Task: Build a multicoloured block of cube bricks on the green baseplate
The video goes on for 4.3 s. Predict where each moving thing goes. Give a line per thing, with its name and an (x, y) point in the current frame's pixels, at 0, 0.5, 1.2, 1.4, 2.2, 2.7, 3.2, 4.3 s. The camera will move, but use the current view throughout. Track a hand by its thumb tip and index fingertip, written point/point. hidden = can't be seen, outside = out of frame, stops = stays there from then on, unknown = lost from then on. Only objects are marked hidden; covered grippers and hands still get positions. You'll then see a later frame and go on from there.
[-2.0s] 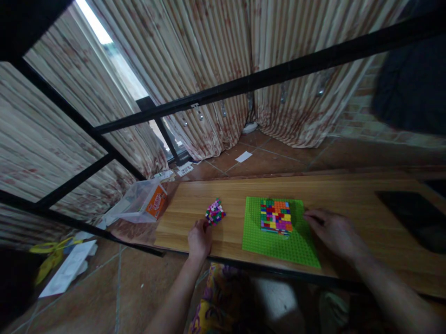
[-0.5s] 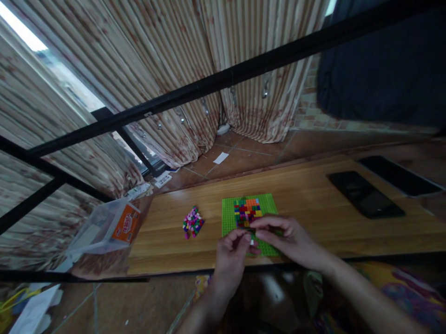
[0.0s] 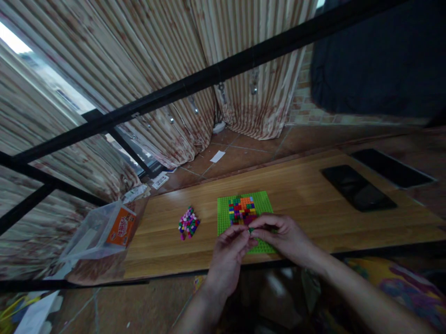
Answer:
small pale cube brick: (249, 231) (251, 223) (241, 214) (242, 214) hidden hidden hidden hidden
left hand: (251, 234)/(249, 231) (246, 233)/(244, 234) (237, 229)/(239, 217) (237, 229)/(239, 216) (241, 234)/(244, 214) (239, 236)/(244, 215) (240, 231)/(237, 210) (227, 218)/(222, 206)
right hand: (251, 233)/(248, 233) (253, 226)/(250, 225) (245, 218)/(241, 219) (246, 218)/(243, 221) (250, 212)/(247, 215) (253, 211)/(250, 215) (254, 216)/(249, 219) (250, 210)/(247, 212)

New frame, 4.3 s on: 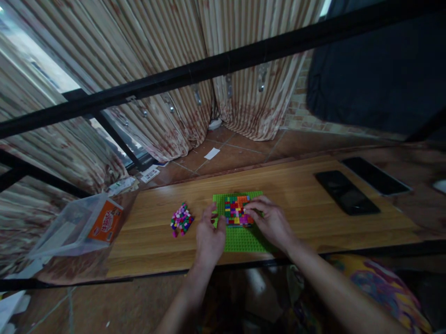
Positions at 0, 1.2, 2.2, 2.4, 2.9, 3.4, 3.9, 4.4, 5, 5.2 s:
small white cube brick: hidden hidden hidden hidden hidden hidden hidden (243, 210) (251, 206) (251, 208)
left hand: (223, 216)/(218, 204) (230, 227)/(231, 217) (188, 226)/(190, 218) (187, 218)/(188, 212) (186, 214)/(189, 213) (189, 214)/(192, 213) (194, 210)/(197, 212) (244, 208)/(241, 205) (235, 210)/(235, 204) (226, 215)/(224, 204)
right hand: (247, 209)/(243, 212) (244, 210)/(243, 213) (260, 204)/(255, 202) (259, 205)/(254, 203) (255, 205)/(250, 205) (256, 204)/(250, 203) (257, 203)/(250, 203) (247, 214)/(242, 211) (253, 208)/(249, 209) (253, 209)/(249, 209)

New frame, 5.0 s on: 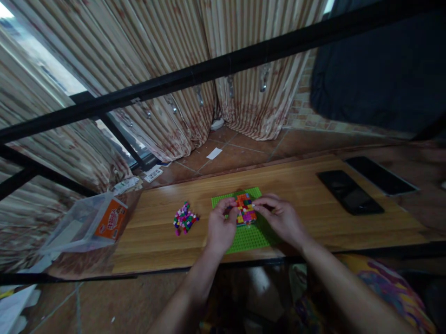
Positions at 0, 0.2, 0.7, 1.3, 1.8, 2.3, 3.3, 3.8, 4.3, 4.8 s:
small white cube brick: (253, 205) (252, 207) (245, 209) (245, 210) (246, 210) (246, 210) (246, 210) hidden hidden hidden
left hand: (237, 209)/(237, 203) (228, 214)/(226, 203) (234, 215)/(227, 202) (235, 216)/(230, 203) (186, 228)/(188, 220) (194, 217)/(195, 218) (198, 216)/(199, 217) (233, 216)/(238, 214) (247, 213)/(250, 217) (243, 214)/(247, 214)
right hand: (255, 207)/(251, 208) (254, 208)/(251, 209) (247, 209)/(247, 209) (245, 211)/(249, 209) (261, 202)/(262, 200) (258, 203)/(259, 202) (257, 202)/(257, 203) (257, 201)/(257, 201) (257, 200)/(257, 202) (249, 208)/(251, 208)

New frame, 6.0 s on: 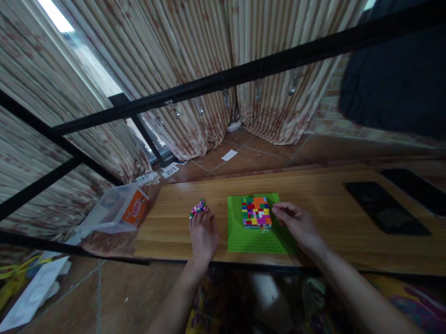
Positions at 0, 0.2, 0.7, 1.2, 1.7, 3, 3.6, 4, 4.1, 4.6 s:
left hand: (213, 221)/(216, 215) (203, 215)/(206, 211) (193, 209)/(195, 207) (208, 207)/(211, 207) (266, 217)/(270, 215) (242, 211)/(242, 207) (261, 213)/(243, 196) (258, 213)/(238, 197) (242, 214)/(229, 200) (189, 221)/(192, 217)
right hand: (271, 208)/(272, 208) (269, 209)/(269, 210) (267, 209)/(268, 211) (271, 205)/(270, 208) (268, 215)/(264, 212) (266, 214)/(262, 214) (267, 214)/(263, 213) (269, 217)/(266, 214) (271, 217)/(269, 214) (274, 217)/(272, 214)

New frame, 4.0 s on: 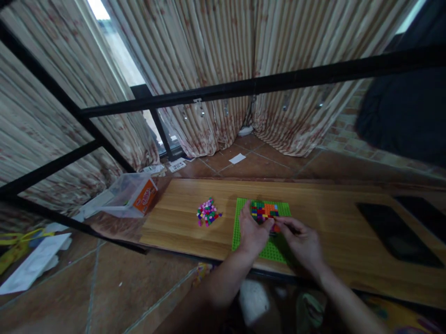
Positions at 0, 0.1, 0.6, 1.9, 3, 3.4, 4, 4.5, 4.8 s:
small red cube brick: hidden hidden hidden (275, 218) (288, 221) (275, 216) (275, 216) hidden hidden
left hand: (268, 218)/(249, 199) (251, 216)/(240, 201) (196, 215)/(199, 212) (270, 223)/(272, 221) (260, 232)/(262, 231) (253, 226)/(249, 215) (255, 230)/(253, 218) (254, 232)/(253, 219) (251, 231)/(251, 219)
right hand: (279, 222)/(275, 220) (281, 223)/(278, 220) (284, 224)/(281, 221) (281, 224)/(276, 222) (289, 221)/(285, 223) (278, 216)/(273, 218) (277, 218)/(270, 220) (280, 213)/(279, 213) (274, 214)/(278, 213)

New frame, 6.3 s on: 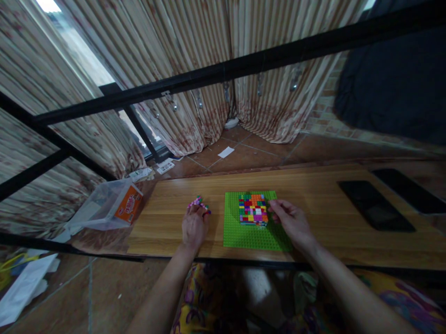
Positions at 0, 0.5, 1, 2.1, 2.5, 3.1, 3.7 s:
small red-orange cube brick: hidden hidden (255, 223) (264, 208) (263, 206) (262, 203) (261, 202)
small bright red cube brick: hidden (213, 210) (220, 221) (220, 221) (220, 221) (221, 221) (226, 217)
left hand: (205, 214)/(208, 213) (211, 212)/(214, 212) (257, 224)/(259, 224) (215, 224)/(218, 219) (217, 223)/(222, 223) (217, 222)/(221, 223) (223, 220)/(226, 220)
right hand: (271, 202)/(268, 207) (272, 201)/(269, 205) (261, 225)/(254, 223) (268, 209)/(263, 209) (266, 209)/(262, 209) (263, 205)/(263, 202) (262, 203)/(261, 206)

